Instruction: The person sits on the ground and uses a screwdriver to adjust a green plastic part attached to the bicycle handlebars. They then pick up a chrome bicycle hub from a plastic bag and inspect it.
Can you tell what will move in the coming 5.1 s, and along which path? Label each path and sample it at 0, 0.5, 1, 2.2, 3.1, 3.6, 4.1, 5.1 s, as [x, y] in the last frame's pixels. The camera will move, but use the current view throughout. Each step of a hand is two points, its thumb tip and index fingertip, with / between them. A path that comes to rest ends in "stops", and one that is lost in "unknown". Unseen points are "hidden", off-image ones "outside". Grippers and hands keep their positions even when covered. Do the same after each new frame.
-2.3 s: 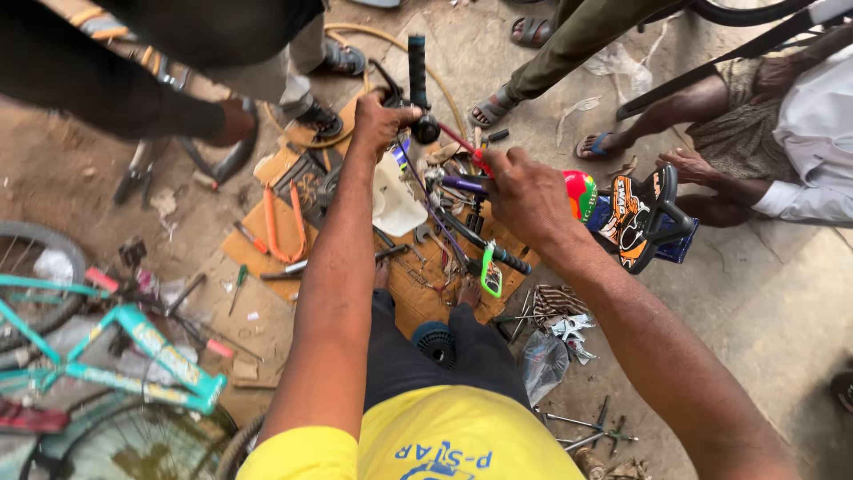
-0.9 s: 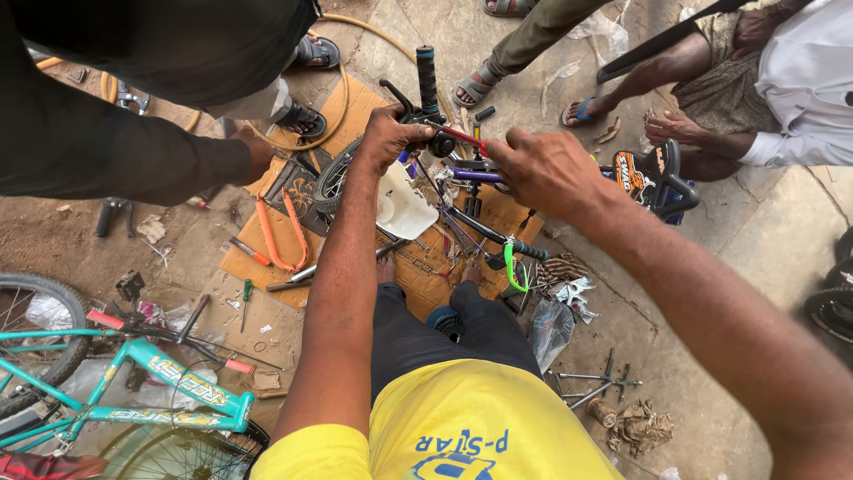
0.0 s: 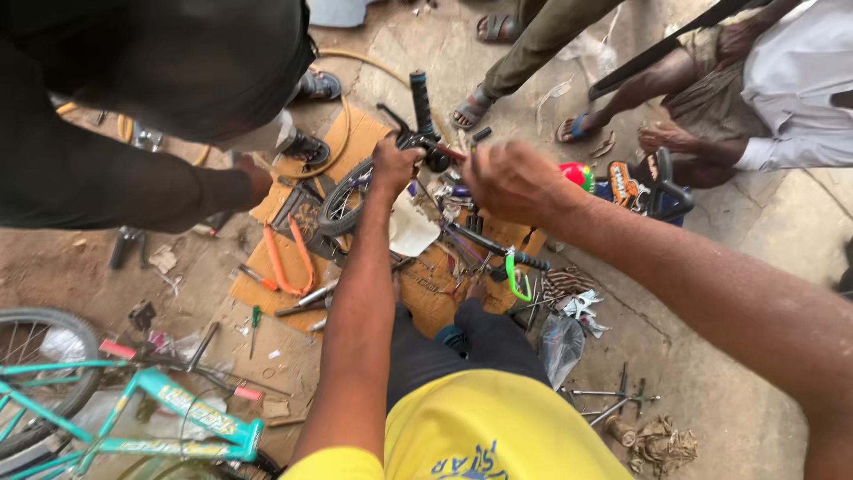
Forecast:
purple child's bicycle: [473, 197] [488, 199] [490, 185] [476, 195] [439, 179] [427, 154] [483, 177] [483, 177]
red-handled screwdriver: [452, 153] [453, 160] [633, 286] [705, 228] [636, 221] [628, 186] [519, 298] [451, 275]
left hand: [424, 145]/[415, 136] [410, 151]/[404, 144] [467, 313]/[454, 303] [362, 244]/[339, 243] [309, 230]/[279, 230] [375, 311]/[363, 310] [432, 343]/[409, 345] [410, 286]/[404, 285]
right hand: [488, 166]/[484, 153] [476, 178]/[479, 168] [600, 287]/[609, 285] [659, 222]/[678, 205] [593, 223]/[612, 210] [581, 190]/[600, 166] [529, 307]/[527, 303] [461, 289]/[460, 283]

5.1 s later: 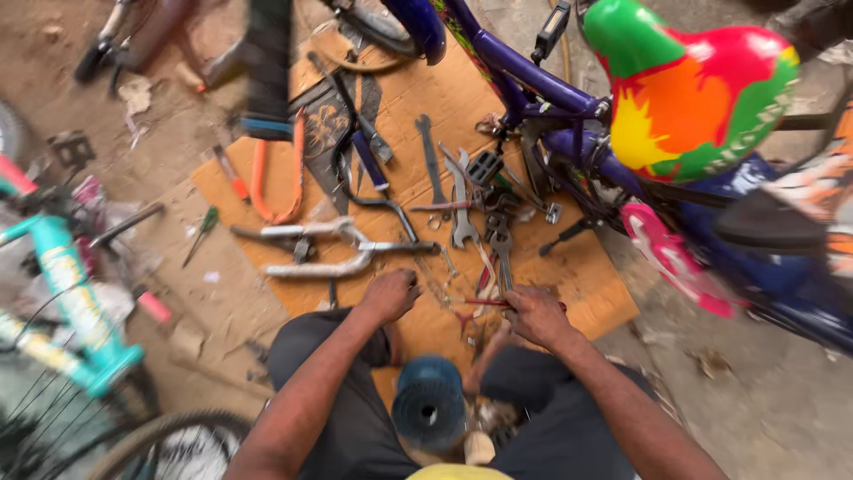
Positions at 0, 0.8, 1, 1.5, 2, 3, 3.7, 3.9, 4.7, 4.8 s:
red-handled screwdriver: [496, 303] [385, 356] [420, 315] [441, 323] [460, 315] stops
silver bicycle fork: [352, 248] [352, 248] [352, 248] [352, 248] [352, 248] [321, 268] [335, 261] [330, 259] [322, 253] [322, 255]
small dark metal ring: hidden hidden hidden hidden [401, 223] [403, 253] [432, 253] [424, 241] stops
left hand: [419, 292]/[410, 288] [300, 226]/[298, 233] [290, 255]/[288, 252] [367, 288]/[366, 285] [366, 290]/[363, 285] [397, 276]/[393, 261] [386, 268]/[379, 251] [378, 264]/[373, 258] [348, 265]/[338, 256] [345, 267]/[333, 257]
right hand: [505, 317]/[506, 305] [442, 275]/[443, 262] [478, 265]/[477, 249] [478, 288]/[480, 276] [422, 241]/[409, 224] [403, 264]/[405, 248] [419, 274]/[426, 254] [422, 266]/[427, 250] [447, 215]/[450, 205] [457, 228]/[455, 218]

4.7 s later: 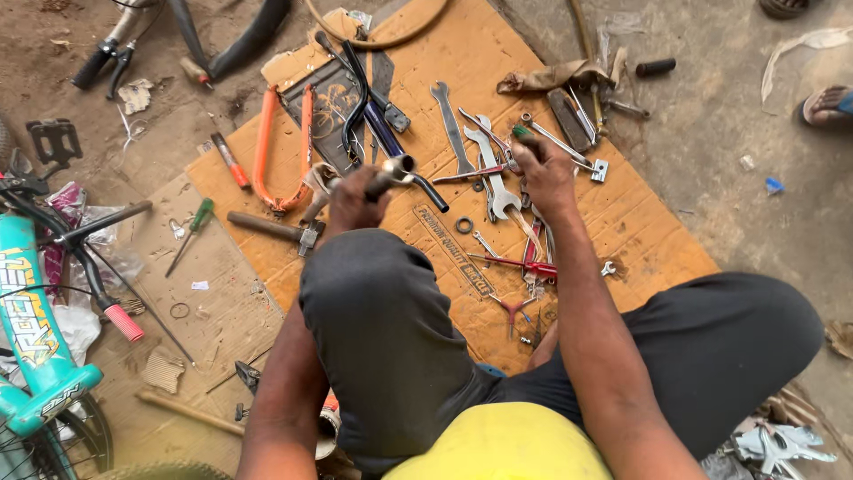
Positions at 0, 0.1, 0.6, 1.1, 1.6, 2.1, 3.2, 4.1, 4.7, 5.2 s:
silver bicycle fork: [357, 187] [360, 183] [341, 182] [301, 235] [297, 242] [298, 240] [297, 242] [396, 129] stops
small dark metal ring: [464, 225] [464, 225] [465, 233] [450, 188] [427, 203] [424, 203] hidden hidden hidden hidden
left hand: [391, 192]/[382, 175] [389, 190]/[378, 170] [398, 194]/[393, 175] [358, 227]/[358, 225] [364, 235]/[361, 231] [374, 243]/[360, 238] [360, 241]/[352, 236] [471, 186]/[470, 175] [763, 356]/[768, 346] [743, 379]/[737, 368]
right hand: [515, 157]/[517, 149] [514, 194]/[511, 185] [470, 250]/[466, 240] [450, 191]/[455, 179] [424, 218]/[415, 192] [422, 219]/[414, 194] [413, 194]/[413, 187] [679, 263]/[686, 255] [578, 360]/[577, 358] [670, 462]/[676, 476]

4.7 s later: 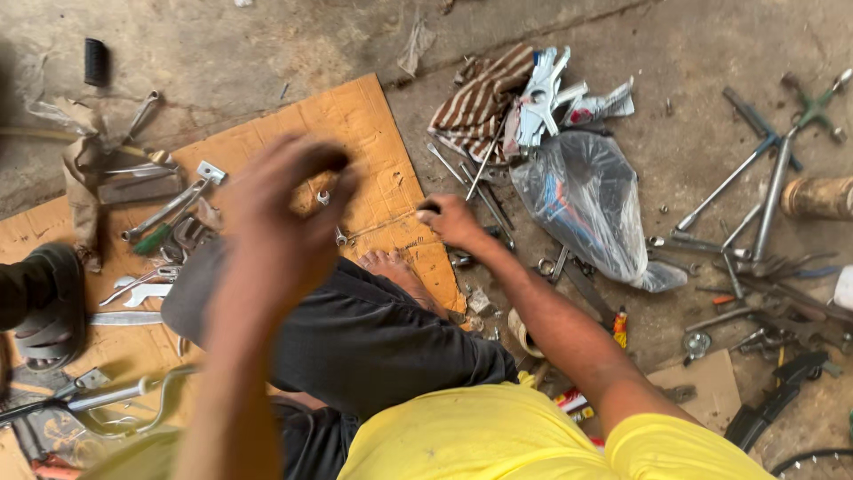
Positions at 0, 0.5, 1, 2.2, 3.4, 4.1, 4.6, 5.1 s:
bundle of chrome metal brackets: [540, 97] [540, 97] [551, 98] [328, 55] [229, 84] [13, 371] [65, 396] [74, 392]
small white printed packet: [600, 105] [600, 105] [600, 105] [610, 92] [492, 74] hidden hidden hidden
left hand: [352, 175]/[343, 163] [429, 111]/[419, 109] [432, 117]/[422, 119] [337, 88]/[336, 83] [267, 98]/[266, 82] [149, 368]/[94, 318] [142, 382]/[124, 362] [135, 375]/[121, 352]
right hand: [417, 214]/[419, 210] [536, 142]/[550, 137] [574, 110]/[570, 120] [546, 87]/[565, 64] [481, 111]/[489, 93] [95, 262]/[75, 246] [143, 244]/[125, 284] [147, 252]/[135, 279]

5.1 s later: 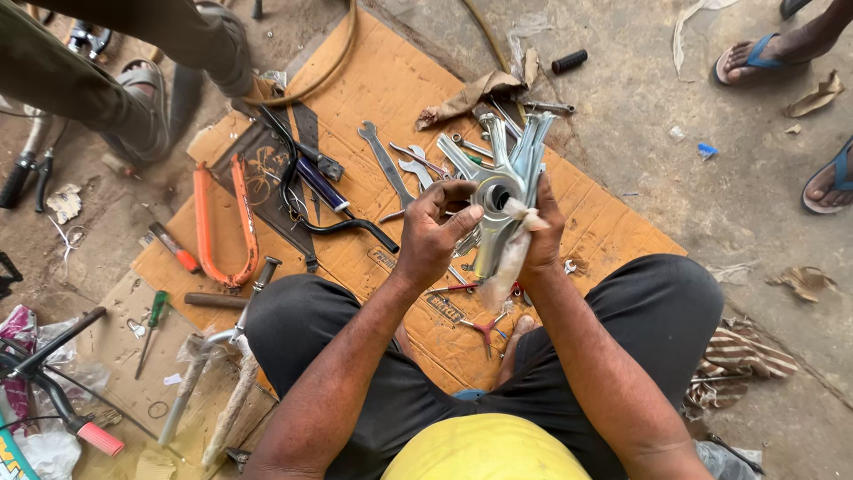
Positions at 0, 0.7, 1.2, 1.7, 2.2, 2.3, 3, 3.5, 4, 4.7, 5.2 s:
bundle of chrome metal brackets: [500, 189] [487, 178] [506, 170] [543, 191] [505, 191] [502, 189] [471, 184] [464, 191] [456, 188] [451, 196] [438, 206]
left hand: [476, 210]/[474, 191] [485, 203]/[486, 194] [481, 205]/[476, 173] [421, 170]/[427, 97] [489, 195]/[472, 183] [479, 194]/[488, 205] [441, 194]/[449, 167] [444, 183]/[460, 192] [409, 174]/[466, 175] [409, 175]/[451, 169] [402, 170]/[438, 177]
right hand: [545, 180]/[510, 176] [501, 201]/[501, 180] [496, 172]/[493, 161] [536, 186]/[534, 185] [524, 178]/[509, 182] [520, 178]/[507, 175] [489, 210]/[489, 193] [502, 199]/[488, 196] [494, 200]/[488, 189] [493, 204]/[486, 195] [484, 212]/[478, 204]

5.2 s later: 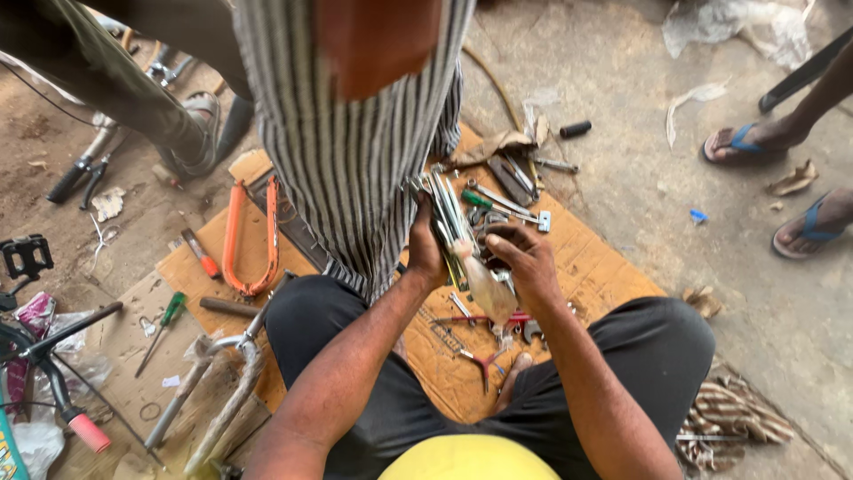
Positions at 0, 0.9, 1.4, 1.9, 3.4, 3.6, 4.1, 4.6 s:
bundle of chrome metal brackets: [450, 229] [449, 229] [467, 244] [492, 230] outside outside outside outside
left hand: [421, 193]/[452, 204] [439, 194]/[456, 211] [438, 204]/[447, 209] [434, 202]/[478, 196] [525, 228]/[517, 234] [525, 225]/[519, 231] [525, 240]/[522, 242] [524, 250]/[522, 250]
right hand: [492, 239]/[487, 232] [491, 238]/[496, 237] [523, 219]/[513, 221] [512, 219]/[505, 218] outside outside outside outside

